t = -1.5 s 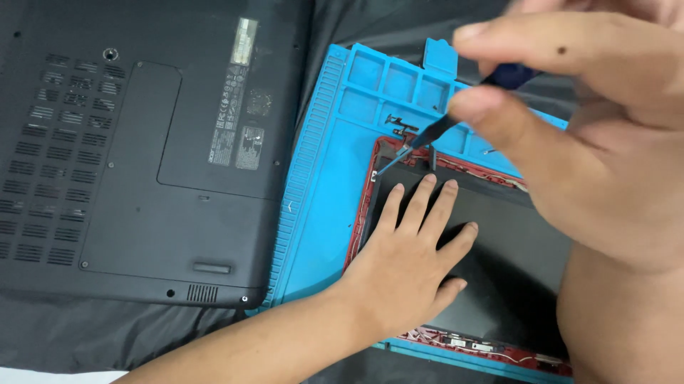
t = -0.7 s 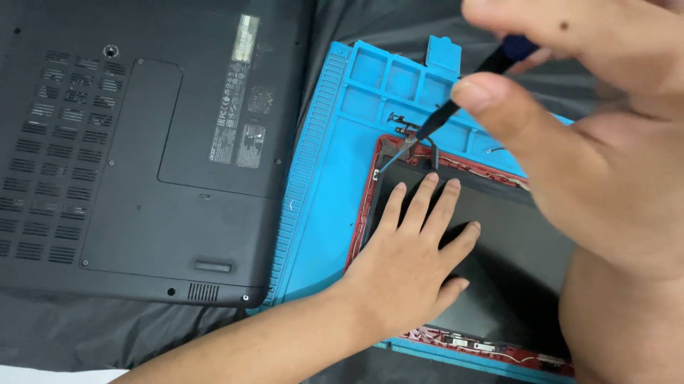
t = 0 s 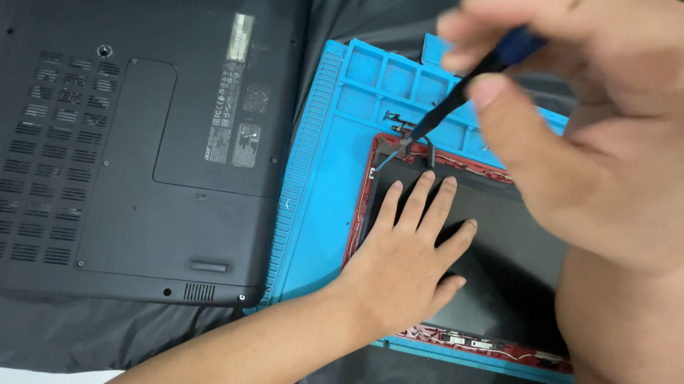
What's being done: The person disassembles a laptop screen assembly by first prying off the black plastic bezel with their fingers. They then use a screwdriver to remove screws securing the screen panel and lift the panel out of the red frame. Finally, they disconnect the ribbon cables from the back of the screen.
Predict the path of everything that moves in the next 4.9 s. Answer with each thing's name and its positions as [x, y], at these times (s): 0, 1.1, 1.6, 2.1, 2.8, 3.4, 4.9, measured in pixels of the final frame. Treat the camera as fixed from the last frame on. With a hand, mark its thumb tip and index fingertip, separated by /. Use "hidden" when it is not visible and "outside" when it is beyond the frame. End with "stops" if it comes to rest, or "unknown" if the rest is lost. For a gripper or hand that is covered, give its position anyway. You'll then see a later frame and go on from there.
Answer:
screwdriver with black and blue handle: [438, 113] [484, 94] [518, 79] [515, 109] [506, 213] outside [650, 231]
left hand: [460, 283]/[468, 221] [459, 257]/[438, 258] [413, 168]/[413, 151] [436, 188]/[423, 183] [436, 224]/[414, 231] [454, 292]/[457, 248] [439, 283]/[444, 196]
right hand: [481, 83]/[519, 14] [595, 23]/[555, 17] outside/[651, 56] unknown

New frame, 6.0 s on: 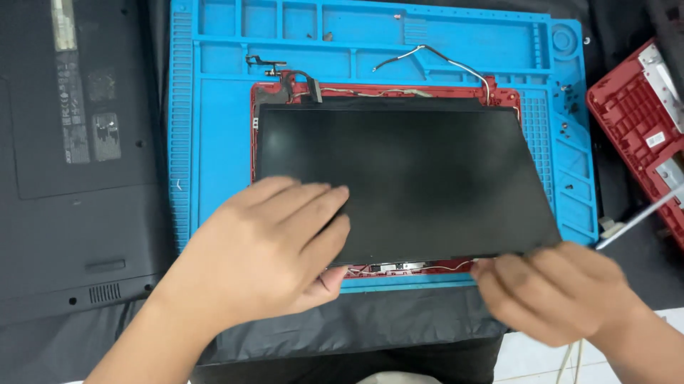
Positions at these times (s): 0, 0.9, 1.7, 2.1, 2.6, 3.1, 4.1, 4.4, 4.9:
screwdriver with black and blue handle: [625, 226] [633, 155] [531, 104] [533, 66] [540, 43] [524, 42] [518, 69] [637, 93] outside
laptop screen panel: [406, 181] [466, 79] outside outside [308, 5] [311, 10] outside [381, 13] outside
display ribbon cable with gold connector: [316, 91] [316, 91] [353, 93] [371, 94] [383, 86] [377, 104] stops
left hand: [335, 274]/[335, 220] [291, 118]/[287, 103] outside outside outside outside outside [201, 9]/outside [249, 5]/[285, 24]
right hand: [486, 254]/[492, 266] [534, 130]/[543, 119] [457, 133]/[436, 83] [429, 83]/[436, 57] [443, 57]/[438, 34] [429, 59]/[432, 62] [473, 39]/[492, 19] outside outside

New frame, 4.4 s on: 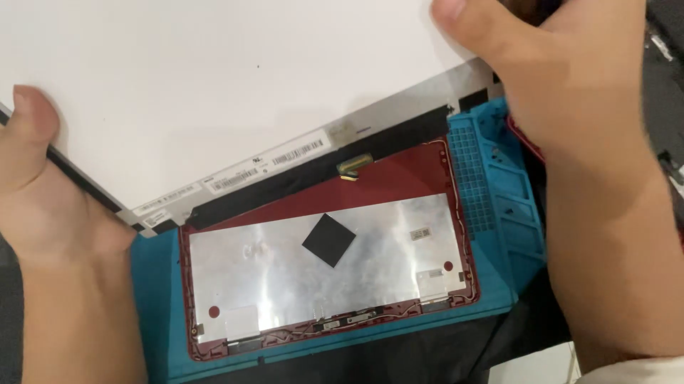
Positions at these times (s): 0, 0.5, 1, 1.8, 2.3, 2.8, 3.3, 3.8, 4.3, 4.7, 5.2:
screwdriver with black and blue handle: [517, 103] outside outside outside outside outside outside outside [450, 180] [396, 208] [372, 212]
laptop screen panel: [246, 80] [459, 13] outside [618, 40] [649, 16] [680, 10] outside [673, 23] stops
left hand: [49, 115]/[79, 41] [124, 94]/[185, 96] [217, 132]/[217, 130] [244, 139]/[238, 140] [260, 136]/[254, 129] [259, 137]/[253, 130] [199, 144]/[202, 136] [200, 147]/[200, 145] [281, 144]/[272, 136] [352, 194]/[350, 167] [328, 187]/[328, 159]
right hand: [457, 17]/[474, 8] outside outside outside outside outside [671, 62]/[672, 46] [590, 125]/[600, 77] [401, 249]/[392, 235] [375, 278]/[359, 246] unknown

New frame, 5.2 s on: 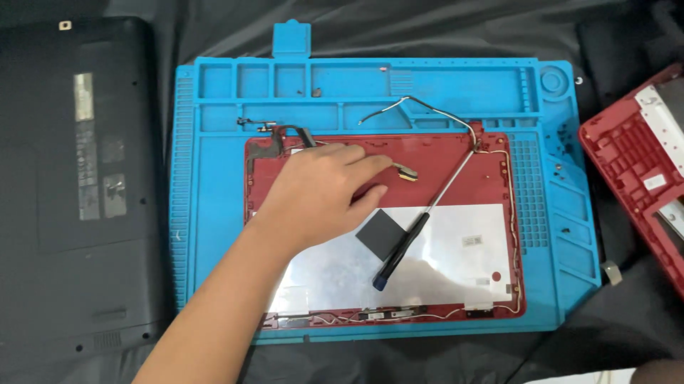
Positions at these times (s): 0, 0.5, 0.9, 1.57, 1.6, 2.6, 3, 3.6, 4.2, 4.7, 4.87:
screwdriver with black and blue handle: [421, 221] [424, 218] [419, 214] [397, 202] [395, 200] [370, 179] [373, 180] [374, 172] [358, 87] [414, 75] [410, 81]
left hand: [381, 190]/[384, 162] [427, 251]/[400, 224] [410, 229]/[397, 223] [383, 212]/[378, 201] [381, 210]/[377, 198] [360, 190]/[354, 180] [365, 189]/[359, 180] [360, 173]/[366, 163] [357, 101]/[360, 86] [407, 78]/[418, 64] [449, 126]/[475, 108]

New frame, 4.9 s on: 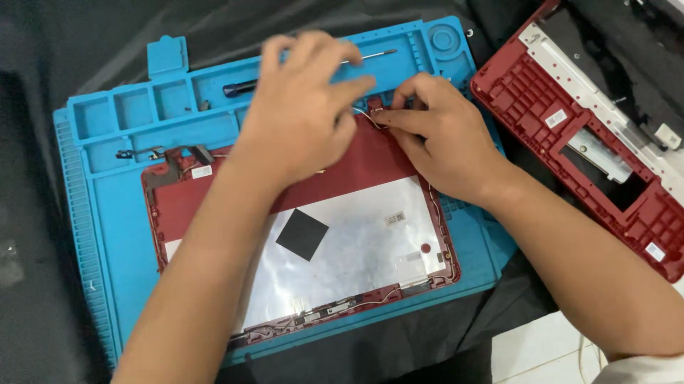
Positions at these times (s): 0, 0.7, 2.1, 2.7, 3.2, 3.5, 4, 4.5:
thin black and white antenna wire: [376, 125] [386, 120] stops
left hand: [345, 107]/[363, 84] [362, 120]/[365, 119] [382, 120]/[374, 115] [382, 124]/[374, 118] [377, 119]/[373, 115] [372, 120]/[382, 114] [378, 119]/[390, 114] [380, 122]/[392, 105]
right hand: [394, 133]/[378, 116] [395, 126]/[389, 113] [389, 125]/[389, 113] [390, 132]/[386, 114] [393, 129]/[387, 109] [392, 122]/[392, 114] stops

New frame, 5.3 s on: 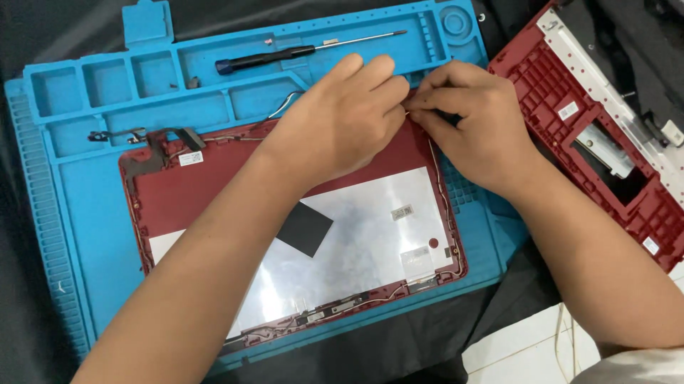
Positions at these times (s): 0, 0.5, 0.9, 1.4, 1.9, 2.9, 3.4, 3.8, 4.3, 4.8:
thin black and white antenna wire: [407, 112] [414, 118] [414, 101] [413, 99] [413, 107] [424, 126] [427, 137] [431, 139] [430, 166] [431, 167]
left hand: [386, 115]/[377, 125] [414, 112]/[396, 116] [393, 97]/[395, 100] [391, 97]/[396, 95] [390, 102]/[395, 99] [402, 113]/[404, 113] [400, 123]/[406, 125] [408, 127]/[405, 129] [421, 161]/[396, 155] [423, 162]/[388, 156]
right hand: [416, 115]/[411, 105] [410, 122]/[416, 108] [423, 106]/[421, 101] [416, 108]/[423, 100] [416, 119]/[425, 106] [433, 147]/[439, 143] [443, 167]/[444, 158] [437, 168]/[442, 172] [429, 179]/[430, 178] [450, 193]/[446, 190]

